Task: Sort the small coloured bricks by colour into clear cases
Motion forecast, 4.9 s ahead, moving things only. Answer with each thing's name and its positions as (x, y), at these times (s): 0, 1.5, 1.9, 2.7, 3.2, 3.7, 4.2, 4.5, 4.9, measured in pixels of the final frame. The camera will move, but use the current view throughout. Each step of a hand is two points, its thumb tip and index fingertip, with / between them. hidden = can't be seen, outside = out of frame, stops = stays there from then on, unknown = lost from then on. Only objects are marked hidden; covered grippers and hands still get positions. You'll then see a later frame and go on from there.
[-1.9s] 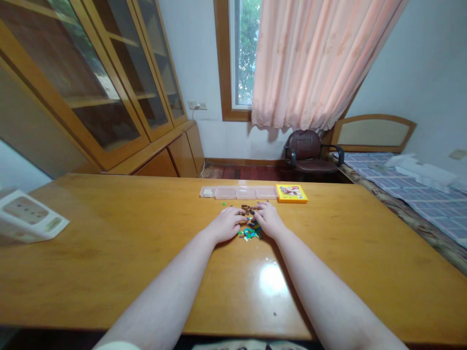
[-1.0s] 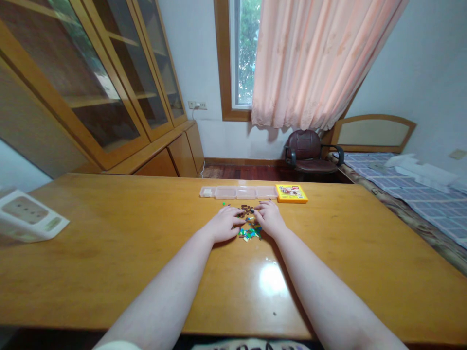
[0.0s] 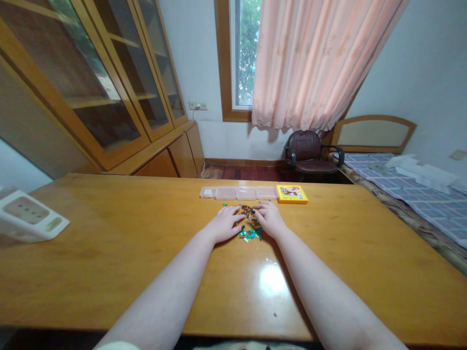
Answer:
left hand: (242, 227)/(246, 217) (241, 223)/(244, 211) (240, 223)/(244, 210) (244, 229)/(248, 217) (239, 222)/(244, 215) (239, 229)/(248, 230) (245, 233)/(256, 230) stops
right hand: (254, 211)/(250, 216) (257, 205)/(261, 220) (256, 210)/(260, 222) (268, 202)/(266, 217) (290, 196)/(282, 208) (257, 210)/(259, 223) stops

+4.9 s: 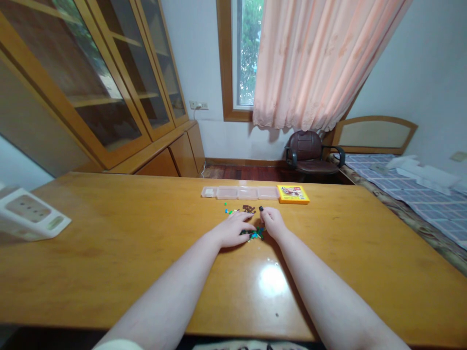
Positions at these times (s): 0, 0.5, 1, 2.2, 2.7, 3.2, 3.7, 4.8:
left hand: (248, 236)/(256, 232) (247, 227)/(251, 220) (252, 243)/(260, 240) (247, 222)/(244, 226) (247, 221)/(244, 225) (247, 221)/(244, 226) (252, 240)/(258, 239) (247, 225)/(250, 216)

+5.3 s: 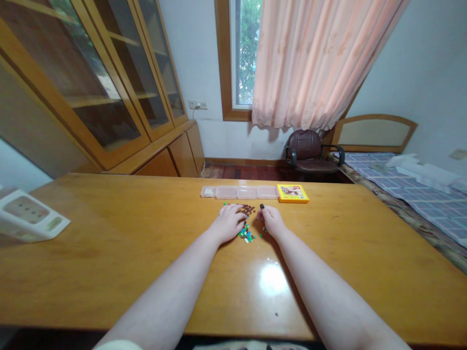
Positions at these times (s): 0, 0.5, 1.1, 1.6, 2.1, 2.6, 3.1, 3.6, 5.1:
left hand: (243, 223)/(247, 219) (238, 218)/(239, 221) (237, 222)/(243, 219) (235, 221)/(240, 221) (233, 221)/(239, 215) (232, 219)/(236, 216) (233, 219)/(238, 221) (237, 223)/(245, 224) (241, 228)/(248, 231)
right hand: (261, 207)/(258, 219) (261, 207)/(259, 220) (261, 206)/(258, 219) (261, 207)/(259, 219) (246, 223)/(242, 216) (245, 224)/(244, 214) (253, 224)/(244, 224) (251, 224)/(247, 228) (249, 218)/(252, 229)

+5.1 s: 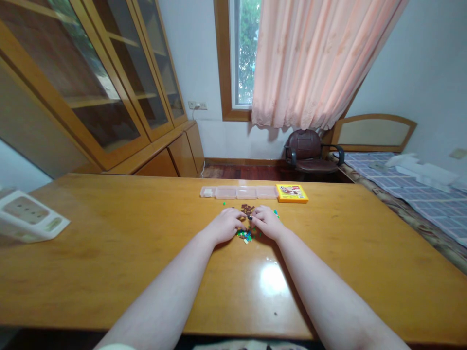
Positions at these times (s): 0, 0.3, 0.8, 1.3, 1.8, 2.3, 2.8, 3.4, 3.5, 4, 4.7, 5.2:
left hand: (241, 228)/(247, 231) (240, 229)/(247, 234) (236, 223)/(246, 219) (239, 226)/(247, 230) (242, 230)/(248, 234) (241, 230)/(249, 234) (240, 225)/(247, 224) (241, 227)/(249, 229) (242, 229)/(250, 231) (235, 220)/(240, 223) (238, 223)/(246, 224) (236, 224)/(240, 230)

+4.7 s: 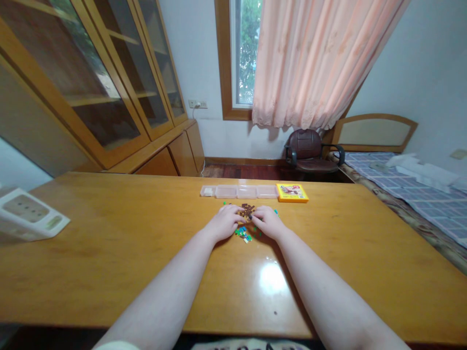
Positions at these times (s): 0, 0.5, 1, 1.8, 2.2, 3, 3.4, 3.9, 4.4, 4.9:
left hand: (238, 222)/(246, 224) (236, 223)/(240, 229) (236, 225)/(241, 231) (237, 226)/(248, 230) (237, 223)/(243, 229) (237, 223)/(245, 227) (237, 226)/(247, 225) (234, 217)/(238, 222) (232, 216)/(239, 218) (230, 214)/(237, 215)
right hand: (251, 218)/(255, 227) (250, 227)/(253, 235) (249, 225)/(254, 235) (252, 216)/(257, 227) (248, 223)/(253, 232) (250, 216)/(252, 225) (253, 212)/(256, 224) (247, 225)/(247, 233) (245, 237)/(235, 238) (248, 221)/(253, 230)

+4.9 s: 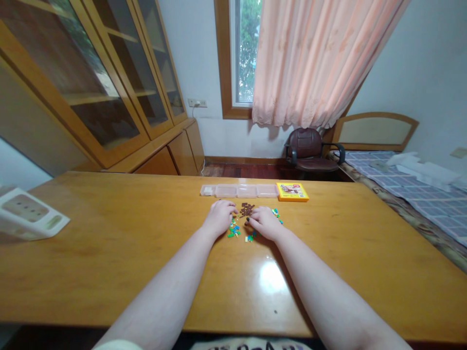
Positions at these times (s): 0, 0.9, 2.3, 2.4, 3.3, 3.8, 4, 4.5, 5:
pile of green, blue and white bricks: (243, 233) (243, 234) (245, 233) (245, 233) (249, 224) (242, 225) (241, 227) (242, 229) (234, 228)
left hand: (230, 213)/(237, 214) (235, 220)/(242, 222) (232, 218)/(242, 217) (233, 218)/(242, 218) (223, 209)/(230, 203) stops
right hand: (248, 220)/(253, 229) (252, 216)/(250, 220) (262, 209)/(261, 210) (262, 209)/(261, 213) (274, 207)/(273, 206) (261, 225)/(259, 214) (253, 233)/(251, 220) (250, 226)/(253, 214) (237, 231)/(234, 217)

